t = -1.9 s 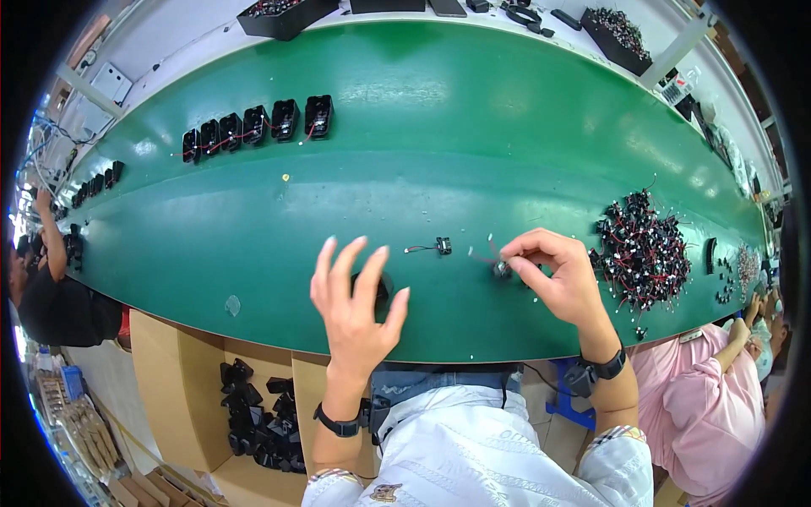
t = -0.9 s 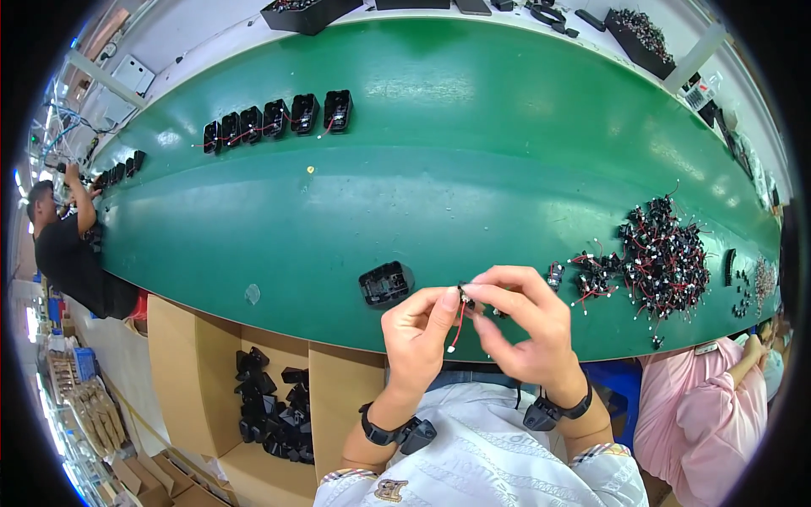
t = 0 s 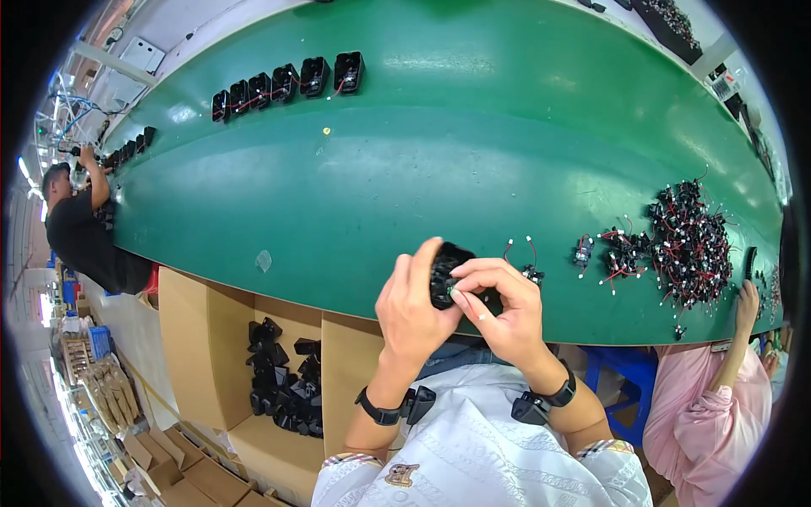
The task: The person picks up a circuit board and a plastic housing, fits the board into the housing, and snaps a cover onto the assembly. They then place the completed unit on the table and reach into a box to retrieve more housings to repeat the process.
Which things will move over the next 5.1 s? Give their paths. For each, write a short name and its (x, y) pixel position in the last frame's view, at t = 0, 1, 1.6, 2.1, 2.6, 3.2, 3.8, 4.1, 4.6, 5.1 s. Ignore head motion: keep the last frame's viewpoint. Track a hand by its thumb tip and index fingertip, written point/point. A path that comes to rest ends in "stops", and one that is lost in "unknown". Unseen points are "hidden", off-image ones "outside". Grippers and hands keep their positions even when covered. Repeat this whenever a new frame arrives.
black plastic housing: (450, 275) (460, 328) (470, 297) (487, 280) (498, 286) (493, 274) (499, 286) (496, 276) (481, 284) (456, 290)
small circuit board with red wire: (454, 290) (466, 350) (466, 303) hidden hidden hidden hidden hidden hidden (484, 317)
left hand: (462, 288)/(435, 238) (496, 343)/(457, 280) (484, 304)/(472, 252) (501, 298)/(487, 225) (513, 310)/(505, 230) (520, 303)/(507, 227) (542, 318)/(510, 230) (530, 300)/(499, 222) (526, 327)/(507, 223) (512, 336)/(489, 228)
right hand: (462, 299)/(465, 290) (466, 355)/(473, 344) (480, 333)/(473, 302) (518, 297)/(491, 293) (531, 295)/(507, 290) (524, 308)/(498, 291) (516, 322)/(514, 308) (519, 304)/(511, 295) (514, 307)/(505, 288) (494, 309)/(490, 299)

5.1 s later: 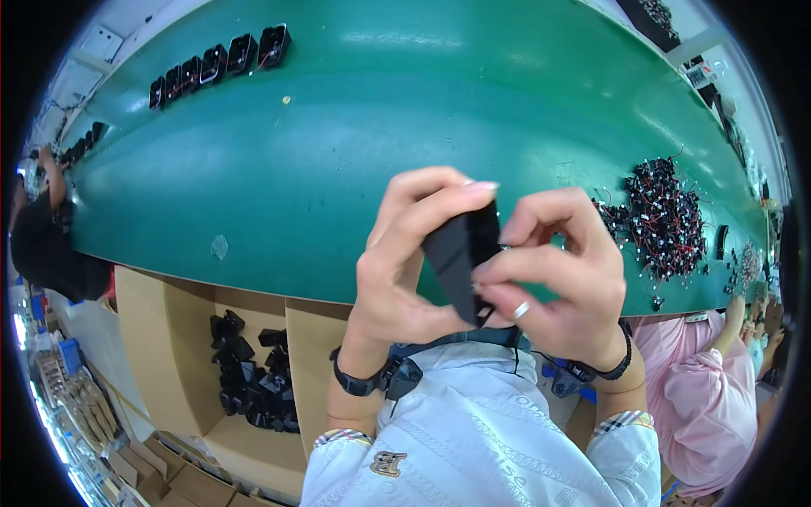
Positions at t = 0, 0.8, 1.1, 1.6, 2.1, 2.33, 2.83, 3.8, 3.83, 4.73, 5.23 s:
black plastic housing: (464, 260) (537, 254) (543, 247) (530, 203) (331, 25) (300, 32) (283, 36) stops
black plastic housing: hidden hidden hidden hidden hidden hidden hidden hidden hidden (420, 256) (458, 276)
small circuit board with red wire: (513, 250) (513, 250) (513, 250) (513, 250) (513, 250) (513, 250) (513, 250) (525, 236) (523, 235) (445, 181) (445, 181)
left hand: (510, 311)/(487, 192) (511, 296)/(498, 216) (522, 268)/(546, 170) (534, 232)/(525, 131) (339, 263)/(299, 221) (229, 331)/(213, 318) (266, 327)/(250, 318) (260, 332)/(252, 332) (251, 329)/(244, 330) (433, 294)/(399, 207) (474, 313)/(449, 233)
right hand: (489, 283)/(487, 271) (502, 276)/(518, 247) (532, 283)/(534, 247) (572, 221)/(538, 208) (385, 51)/(399, 51) (315, 55)/(330, 44) (310, 82)/(315, 63) (526, 250)/(537, 237) (529, 248)/(540, 238) (483, 288)/(484, 270) (495, 297)/(509, 287)

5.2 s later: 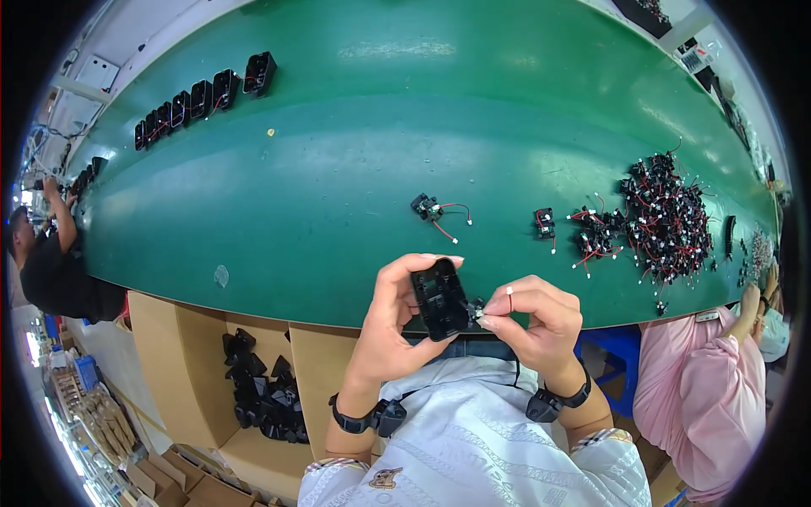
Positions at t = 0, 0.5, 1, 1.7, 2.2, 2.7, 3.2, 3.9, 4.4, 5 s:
black plastic housing: (440, 299) (461, 305) (459, 326) (464, 336) (445, 322) (456, 318) (469, 308) (475, 303) (468, 286) (486, 284)
small circuit board with red wire: (476, 312) (468, 316) (478, 304) (482, 323) (454, 340) (460, 332) (474, 321) (474, 314) hidden hidden
left hand: (459, 333)/(428, 258) (475, 342)/(458, 268) (460, 369)/(465, 266) (461, 373)/(464, 265) (377, 263)/(461, 306) (412, 266)/(467, 301) (432, 265)/(470, 301) (431, 268)/(479, 278) (430, 257)/(467, 267) (455, 253)/(468, 251)
right hand: (479, 318)/(491, 309) (476, 320)/(490, 314) (489, 309)/(501, 305) (491, 325)/(506, 322) (466, 343)/(479, 338) (476, 335)/(483, 332) (488, 331)/(497, 329) (479, 317)/(485, 313) (470, 327)/(476, 291) (529, 287)/(485, 289)

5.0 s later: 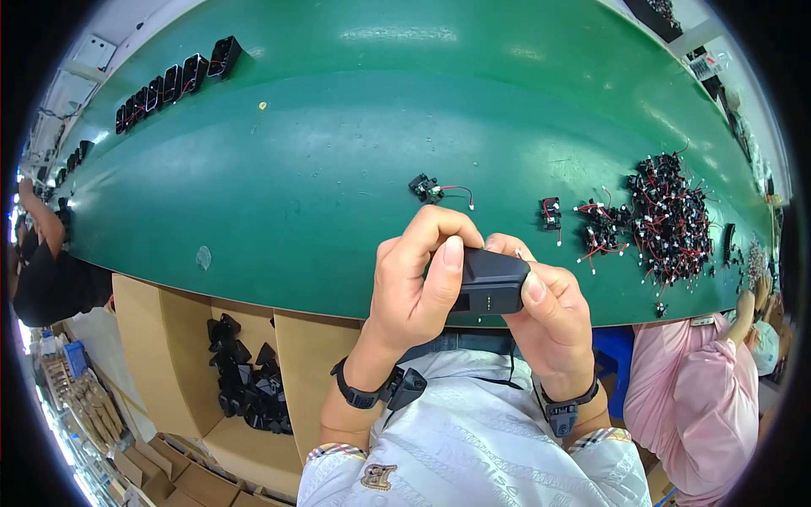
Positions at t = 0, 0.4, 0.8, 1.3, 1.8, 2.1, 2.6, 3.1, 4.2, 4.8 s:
black plastic housing: (488, 281) (404, 308) (243, 39) (243, 53) (214, 58) stops
black plastic housing: hidden hidden hidden hidden hidden hidden (208, 349) (267, 294) (392, 275) (420, 286)
small circuit board with red wire: (431, 193) (431, 193) (431, 193) (431, 193) (431, 193) (431, 193) (438, 214) (460, 206) (416, 269) (479, 294)
left hand: (451, 244)/(465, 242) (417, 227)/(411, 191) (247, 255)/(224, 246) (256, 255)/(245, 251) (238, 333)/(215, 336) (245, 338)/(236, 333) (216, 342)/(208, 357) (297, 301)/(258, 279) (433, 280)/(403, 256) (467, 305)/(476, 286)
right hand: (533, 285)/(483, 284) (483, 333)/(463, 301) (287, 59)/(284, 43) (274, 66)/(270, 44) (473, 210)/(460, 173) (483, 244)/(461, 189) (460, 243)/(455, 232) (435, 219)/(451, 200) (431, 292)/(419, 271) (487, 303)/(486, 280)

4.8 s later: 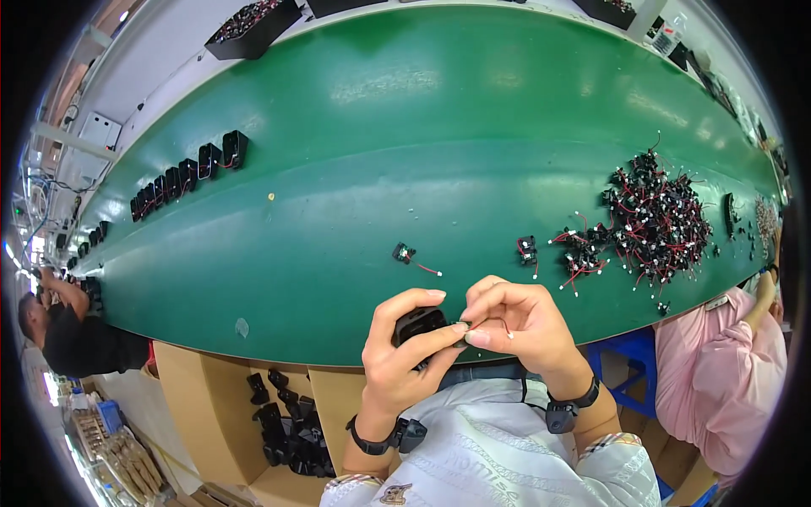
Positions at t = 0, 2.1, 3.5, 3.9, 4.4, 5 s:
black plastic housing: (419, 330) (425, 377) (440, 348) (447, 308) (421, 287) (342, 281)
small circuit board with red wire: (464, 330) (451, 359) (445, 359) hidden hidden hidden
left hand: (463, 340)/(461, 324) (420, 427)/(447, 314) (445, 390)/(437, 302) (442, 322)/(450, 270) (429, 306)/(418, 245) (327, 278)/(342, 269)
right hand: (473, 336)/(470, 317) (452, 366)/(456, 356) (472, 361)/(464, 353) (466, 349)/(452, 323) (451, 327)/(430, 296) (377, 286)/(366, 292)

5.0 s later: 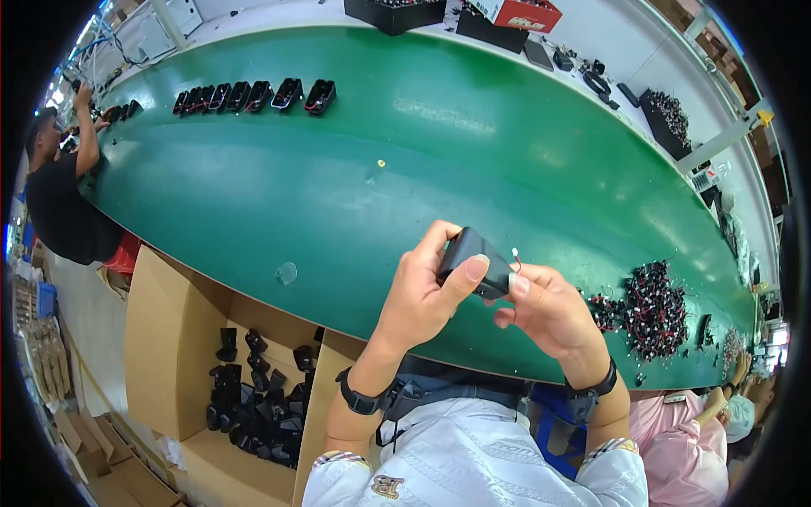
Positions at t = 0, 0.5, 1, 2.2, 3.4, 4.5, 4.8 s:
black plastic housing: (476, 264) (466, 269) (465, 277) (457, 346) (521, 332) (562, 345) (556, 337)
left hand: (484, 255)/(467, 255) (467, 245)/(447, 272) (461, 249)/(454, 274) (425, 339)/(477, 316) (513, 329)/(524, 299) (570, 382)/(572, 286) (558, 362)/(568, 282)
right hand: (513, 277)/(485, 281) (500, 269)/(475, 278) (492, 288)/(481, 259) (480, 365)/(474, 358) (523, 354)/(527, 344) (553, 363)/(555, 361) (589, 347)/(554, 346)

